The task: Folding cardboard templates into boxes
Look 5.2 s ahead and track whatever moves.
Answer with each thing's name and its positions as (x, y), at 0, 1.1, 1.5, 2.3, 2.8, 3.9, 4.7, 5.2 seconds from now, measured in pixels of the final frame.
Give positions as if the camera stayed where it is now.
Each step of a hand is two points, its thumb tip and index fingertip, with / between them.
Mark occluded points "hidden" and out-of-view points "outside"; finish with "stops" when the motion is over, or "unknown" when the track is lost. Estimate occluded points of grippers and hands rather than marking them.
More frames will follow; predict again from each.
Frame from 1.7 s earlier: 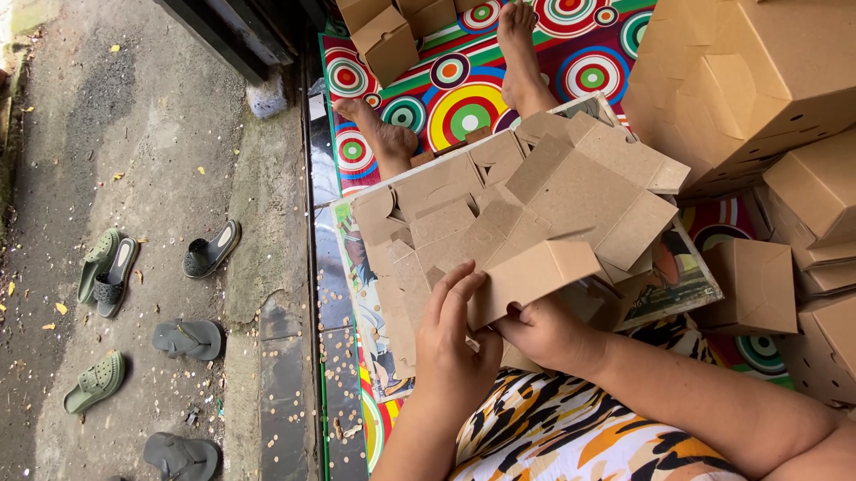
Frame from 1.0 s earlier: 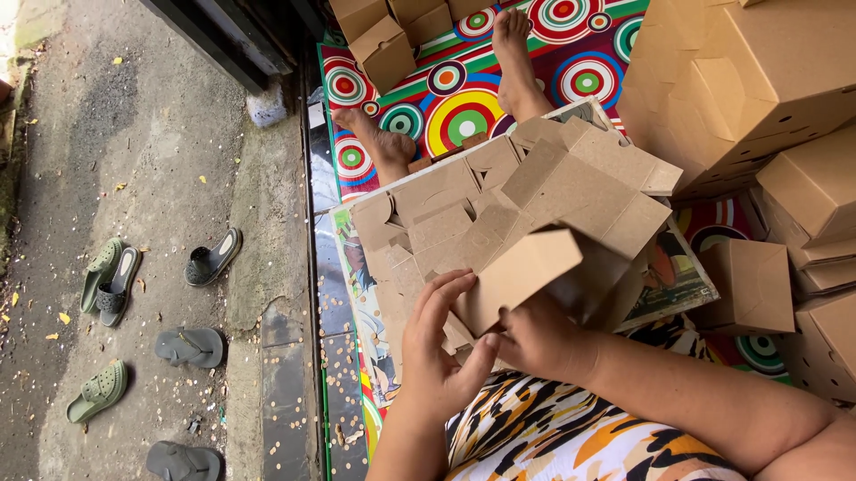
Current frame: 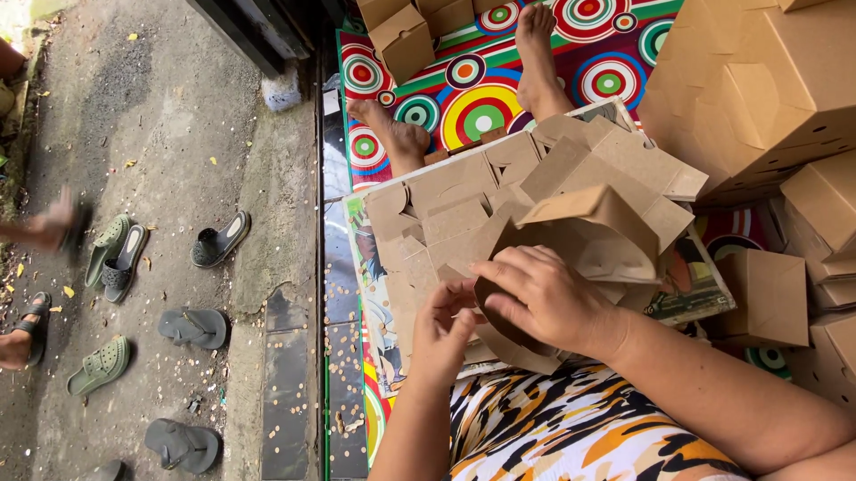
brown cardboard clamshell box: (568, 261) (513, 216) (524, 213) (528, 221) (548, 207) (570, 245) (556, 232) (538, 234)
left hand: (472, 309)/(474, 285) (473, 293)/(471, 294) (484, 291)/(483, 282) (492, 287)/(486, 286) (492, 289)/(489, 287) (484, 291)/(481, 289) (518, 296)/(483, 253) (502, 298)/(485, 260)
right hand: (485, 299)/(468, 260) (511, 290)/(519, 291) (502, 290)/(504, 288) (513, 278)/(529, 300) (512, 277)/(506, 278) (508, 288)/(503, 274) (497, 286)/(495, 283) (503, 288)/(502, 286)

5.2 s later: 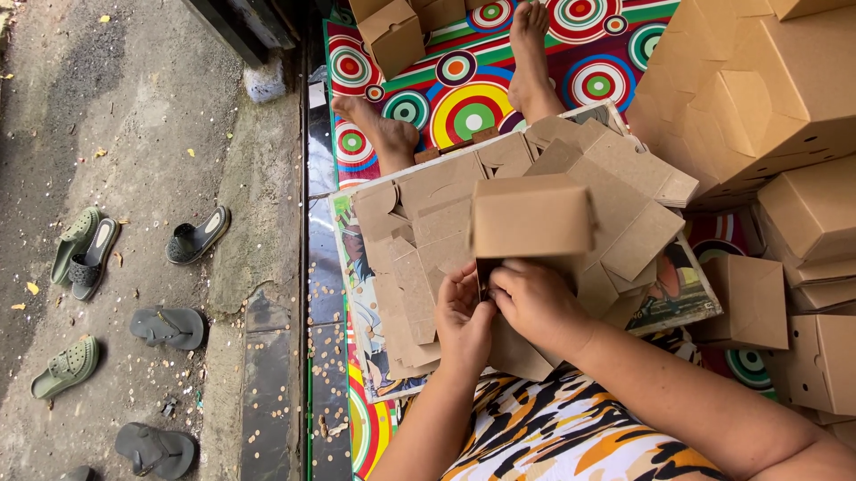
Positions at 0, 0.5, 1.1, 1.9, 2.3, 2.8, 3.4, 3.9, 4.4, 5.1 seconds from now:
brown cardboard clamshell box: (531, 238) (577, 257) (581, 249) (503, 224) (525, 230) (560, 247) (548, 338) (558, 328) (555, 342) (551, 340)
left hand: (493, 302)/(477, 263) (486, 294)/(476, 265) (482, 292)/(478, 262) (485, 290)/(485, 263) (503, 299)/(496, 269) (437, 324)/(388, 244) (469, 399)/(422, 250) (470, 427)/(433, 267) (496, 428)/(447, 276) (502, 444)/(453, 291)
right hand: (494, 292)/(494, 290) (495, 287)/(498, 291) (490, 286)/(486, 274) (539, 297)/(565, 232) (518, 319)/(634, 214) (570, 321)/(700, 203) (635, 470)/(668, 271) (618, 403)/(655, 250) (603, 425)/(649, 274) (602, 397)/(653, 262)

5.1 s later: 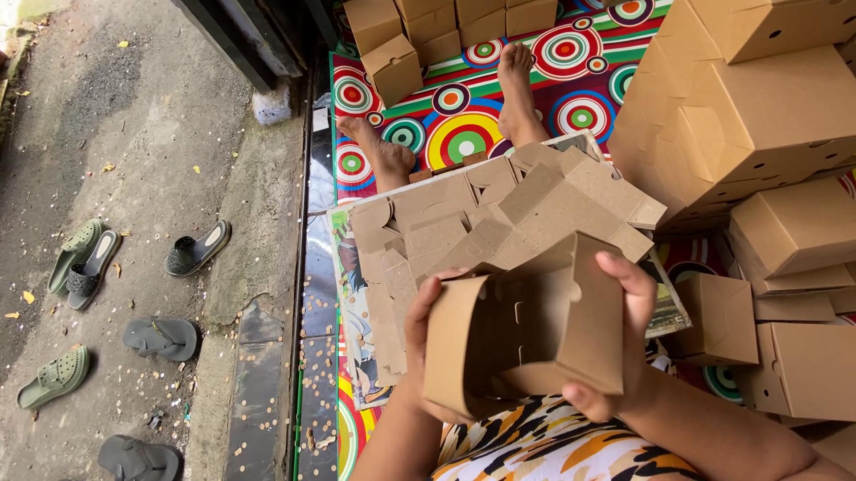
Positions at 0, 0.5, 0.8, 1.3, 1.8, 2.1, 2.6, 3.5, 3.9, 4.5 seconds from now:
brown cardboard clamshell box: (524, 331) (517, 359) (506, 351) (500, 355) (498, 349) (499, 340) (498, 336) (499, 323) (493, 339) (499, 354)
left hand: (478, 423)/(437, 284) (482, 425)/(430, 291) (485, 421)/(450, 296) (473, 415)/(441, 288) (471, 411)/(456, 284) (478, 407)/(453, 286) (485, 403)/(452, 287) (504, 389)/(447, 268) (454, 372)/(470, 259) (456, 358)/(483, 265)
right hand: (571, 386)/(615, 264) (574, 457)/(594, 322) (527, 430)/(543, 306) (527, 447)/(528, 318) (527, 434)/(513, 314) (521, 406)/(506, 323) (535, 394)/(503, 331) (553, 377)/(533, 274) (508, 400)/(489, 336) (512, 381)/(497, 316)

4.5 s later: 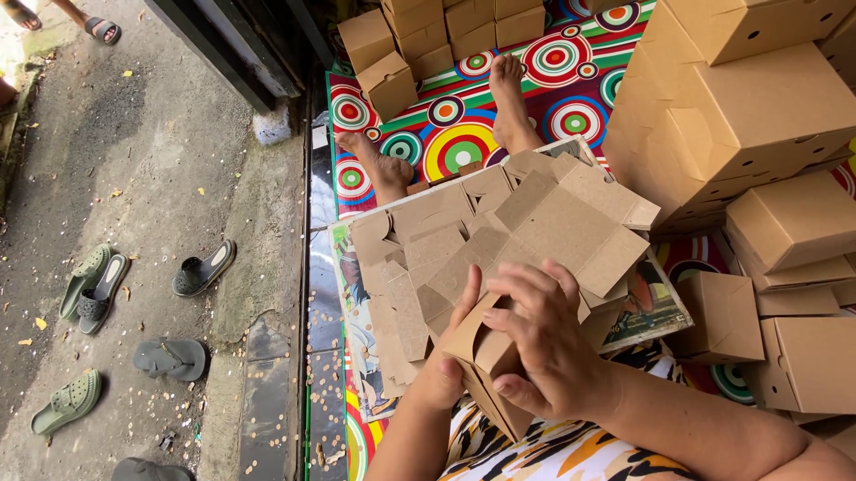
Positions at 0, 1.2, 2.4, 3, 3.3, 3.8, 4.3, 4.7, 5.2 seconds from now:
brown cardboard clamshell box: (492, 358) (500, 338) (481, 315) (473, 307) (472, 314) (473, 290) (768, 224) outside outside
left hand: (450, 364)/(476, 272) (465, 346)/(466, 297) (447, 309)/(438, 265) (437, 271)/(467, 278) (404, 287)/(428, 261) (462, 308)/(449, 282) (439, 312)/(446, 285) (389, 282)/(398, 279) (402, 289)/(409, 273)
right hand: (504, 384)/(488, 321) (525, 311)/(502, 288) (525, 327)/(509, 235) (519, 384)/(490, 249) (500, 364)/(486, 276) (508, 314)/(511, 253) (839, 244)/(836, 209) outside outside

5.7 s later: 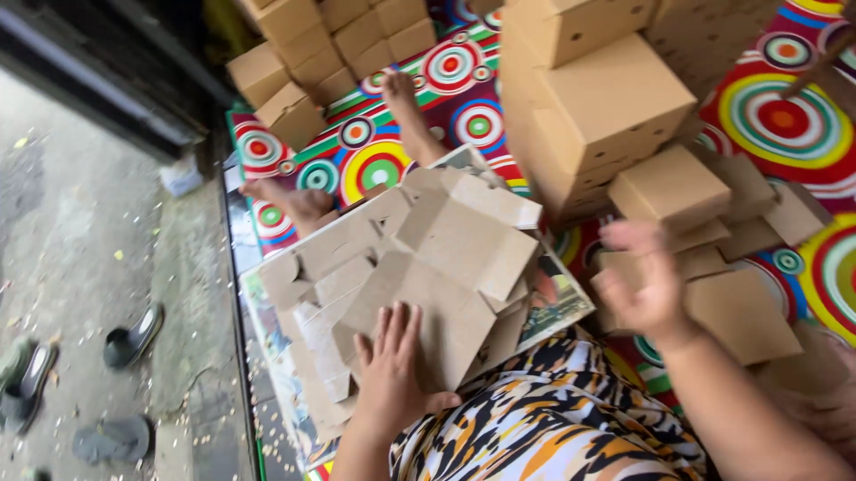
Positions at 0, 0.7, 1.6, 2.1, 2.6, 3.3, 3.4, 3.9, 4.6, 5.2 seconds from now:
flat brown cardboard box template: (435, 281) (419, 306) (402, 301) (391, 306) (397, 298) (394, 308) (393, 308) (373, 319) (381, 326) (379, 325)
left hand: (463, 403)/(416, 308) (417, 445)/(392, 362) (369, 343)/(356, 328) (406, 357)/(384, 343) (417, 349)/(400, 332) (419, 370)/(407, 372) (420, 375)/(407, 379) (447, 378)/(433, 373) (465, 383)/(465, 371) (469, 382)/(468, 382)
right hand: (607, 270)/(611, 236) (480, 355)/(464, 364) (473, 330)/(473, 274) (443, 339)/(466, 316) (462, 328)/(501, 312) (478, 345)/(477, 323) (478, 352)/(476, 331) (444, 384)/(438, 352) (466, 375)/(458, 354) (458, 381)/(466, 374)

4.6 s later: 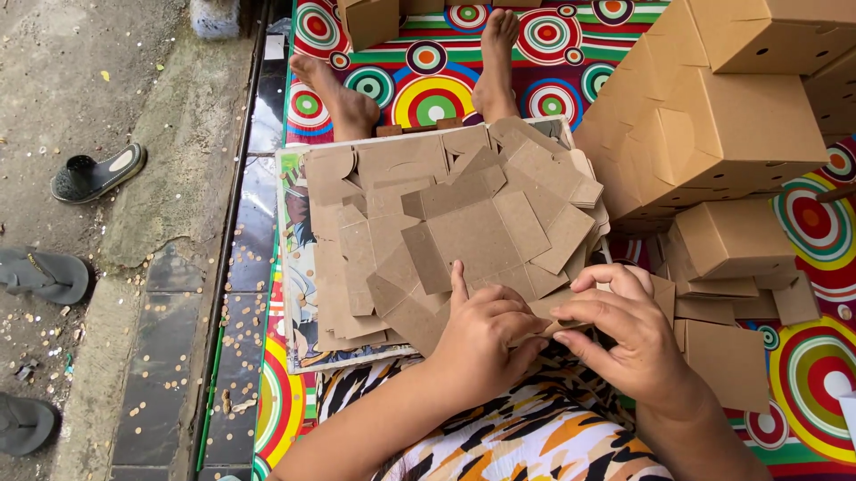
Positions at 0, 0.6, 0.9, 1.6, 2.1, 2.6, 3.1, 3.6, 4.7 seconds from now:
flat brown cardboard box template: (479, 257) (485, 254) (485, 254) (497, 243) (526, 242) (548, 246) (553, 245) (556, 247) (514, 250)
left hand: (541, 341)/(545, 330) (546, 341)/(548, 341) (532, 337)/(535, 347) (469, 306)/(448, 314) (442, 304)/(438, 303) (446, 303)/(445, 302) (472, 317)/(472, 318) (474, 321)/(466, 320) (439, 328)/(448, 273)
right hand: (556, 333)/(557, 311) (557, 336)/(564, 332) (548, 333)/(554, 334) (550, 297)/(570, 269) (524, 316)/(548, 269) (528, 321)/(542, 295) (550, 316)/(559, 291) (555, 314)/(568, 325) (561, 376)/(576, 334)

